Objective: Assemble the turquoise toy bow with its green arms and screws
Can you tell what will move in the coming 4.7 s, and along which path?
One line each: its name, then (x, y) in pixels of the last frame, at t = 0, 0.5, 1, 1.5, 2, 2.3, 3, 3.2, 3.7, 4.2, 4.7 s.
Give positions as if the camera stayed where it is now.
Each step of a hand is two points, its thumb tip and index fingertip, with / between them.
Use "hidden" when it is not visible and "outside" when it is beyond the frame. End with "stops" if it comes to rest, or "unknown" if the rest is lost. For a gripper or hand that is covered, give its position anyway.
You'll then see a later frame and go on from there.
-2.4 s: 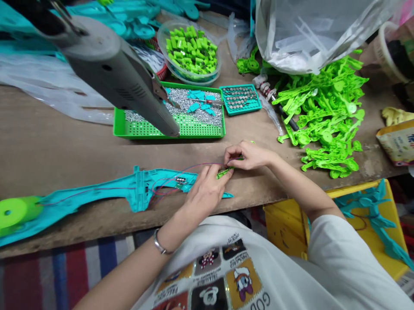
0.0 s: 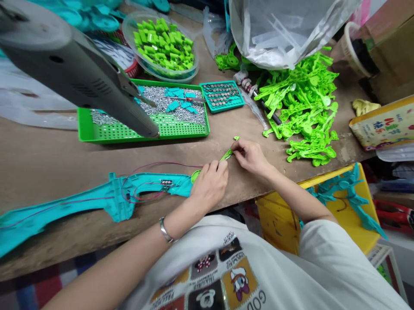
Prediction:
green bow arm half with ribbed inside: (224, 158) (225, 156) (224, 157) (224, 157) (225, 157) (225, 156) (225, 157) (225, 156) (222, 162) (219, 166) (219, 164)
thin red wire: (173, 164) (174, 163) (173, 163) (172, 163) (172, 163) (173, 163) (174, 164) (174, 163) (164, 163) (158, 165) (152, 173)
left hand: (222, 174)/(225, 169) (223, 174)/(225, 170) (223, 174)/(225, 169) (222, 174)/(225, 169) (222, 174)/(225, 170) (222, 174)/(225, 171) (222, 174)/(225, 171) (222, 174)/(224, 170) (213, 167)/(216, 152) (212, 167)/(210, 168) (211, 183)/(212, 181)
right hand: (237, 152)/(233, 152) (237, 151)/(233, 148) (235, 151)/(231, 147) (234, 150)/(232, 143) (235, 150)/(234, 142) (235, 151)/(235, 144) (236, 158)/(229, 152) (237, 158)/(229, 152) (233, 162)/(231, 153) (223, 168)/(220, 160) (223, 170)/(215, 168)

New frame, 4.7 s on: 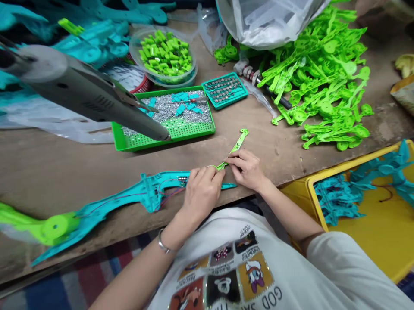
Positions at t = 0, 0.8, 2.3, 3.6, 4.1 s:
thin red wire: (170, 172) (163, 185) (194, 174) (184, 178) (188, 177)
left hand: (222, 177)/(223, 175) (214, 176)/(212, 177) (190, 176)/(192, 178) (184, 178)/(188, 180) (185, 174)/(188, 176)
right hand: (233, 164)/(225, 163) (227, 166)/(225, 163) (221, 168)/(211, 171) (209, 179)/(198, 180) (210, 181)/(197, 181)

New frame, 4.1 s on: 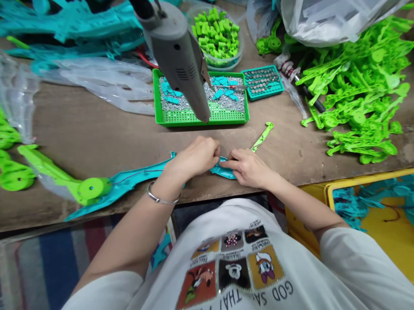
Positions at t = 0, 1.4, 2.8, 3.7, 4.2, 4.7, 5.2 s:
green bow arm half with ribbed inside: (254, 149) (241, 151) (236, 153) stops
translucent white blade insert: hidden hidden (243, 163) (262, 145) (262, 145) (262, 145) (260, 150)
thin red wire: (217, 160) (174, 161) stops
left hand: (213, 157)/(215, 159) (206, 177)/(215, 161) (227, 178)/(221, 154) (228, 174)/(229, 161) (227, 173)/(229, 159) (223, 173)/(227, 161) (227, 172)/(229, 160)
right hand: (234, 168)/(221, 166) (234, 153)/(222, 151) (263, 161)/(264, 144) (249, 150)/(243, 147) (238, 162)/(232, 157) (241, 160)/(233, 154) (265, 139)/(278, 127)

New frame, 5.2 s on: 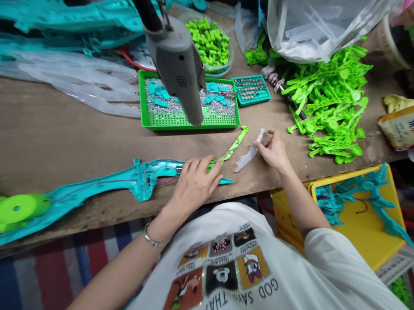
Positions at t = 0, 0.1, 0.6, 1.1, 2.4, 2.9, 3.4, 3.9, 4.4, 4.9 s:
translucent white blade insert: (250, 153) (250, 154) (254, 155) (236, 156) (232, 156) (231, 156) (233, 156) (233, 156) (233, 156) (229, 157)
right hand: (254, 143)/(266, 132) (251, 143)/(265, 130) (253, 140)/(255, 134) (241, 143)/(244, 145) (239, 136)/(243, 145) (237, 134)/(248, 143) (257, 110)/(251, 108) (260, 122)/(252, 121) (254, 131)/(254, 129) (242, 129)/(241, 127)

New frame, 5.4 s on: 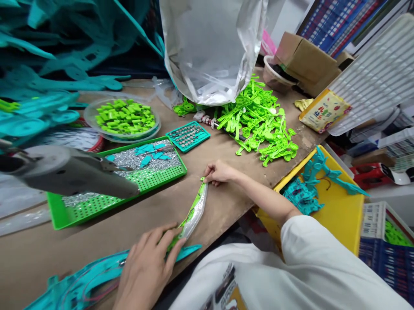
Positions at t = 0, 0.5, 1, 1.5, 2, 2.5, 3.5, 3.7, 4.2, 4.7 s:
green bow arm half with ribbed inside: (192, 209) (194, 208) (192, 210) (190, 212) (190, 212) (188, 212) (185, 215) (184, 216) (186, 217) (187, 214)
translucent white blade insert: (197, 214) (199, 212) (199, 212) (199, 212) (198, 213) (197, 213) (189, 217) stops
green bow arm cover with round hub: hidden hidden hidden (238, 149) (233, 159) stops
left hand: (184, 242)/(181, 234) (184, 242)/(182, 233) (185, 240)/(184, 233) (185, 239)/(184, 235) (185, 240)/(185, 234) (185, 237)/(185, 236) (186, 239)/(186, 235) (186, 245)/(186, 231) (186, 230)/(185, 233) (184, 232)/(184, 232)
right hand: (204, 183)/(208, 178) (211, 164)/(211, 163) (236, 131)/(232, 129) (236, 172)/(233, 175) (209, 191)/(206, 187) (205, 195)/(203, 182) (196, 213)/(195, 191) (195, 215)/(196, 189) (194, 214)/(193, 191) (198, 207)/(194, 188)

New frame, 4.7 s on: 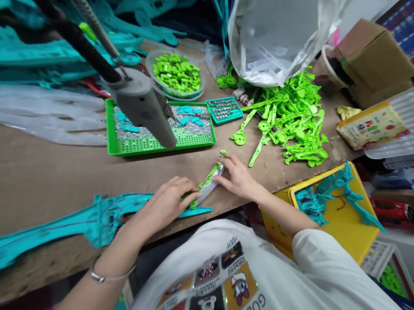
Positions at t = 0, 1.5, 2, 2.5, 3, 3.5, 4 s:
green bow arm cover with round hub: (259, 146) (215, 174) (210, 177) (210, 180) (211, 181) (215, 184) (245, 164)
left hand: (201, 193)/(199, 193) (180, 192)/(195, 188) (200, 202)/(196, 183) (200, 206)/(197, 185) (200, 212)/(198, 187) (204, 217)/(200, 191) (200, 207)/(195, 193)
right hand: (217, 176)/(218, 159) (222, 156)/(231, 143) (218, 159)/(228, 146) (221, 160)/(225, 150) (222, 162)/(226, 151) (230, 152)/(233, 149) (238, 141)/(235, 137)

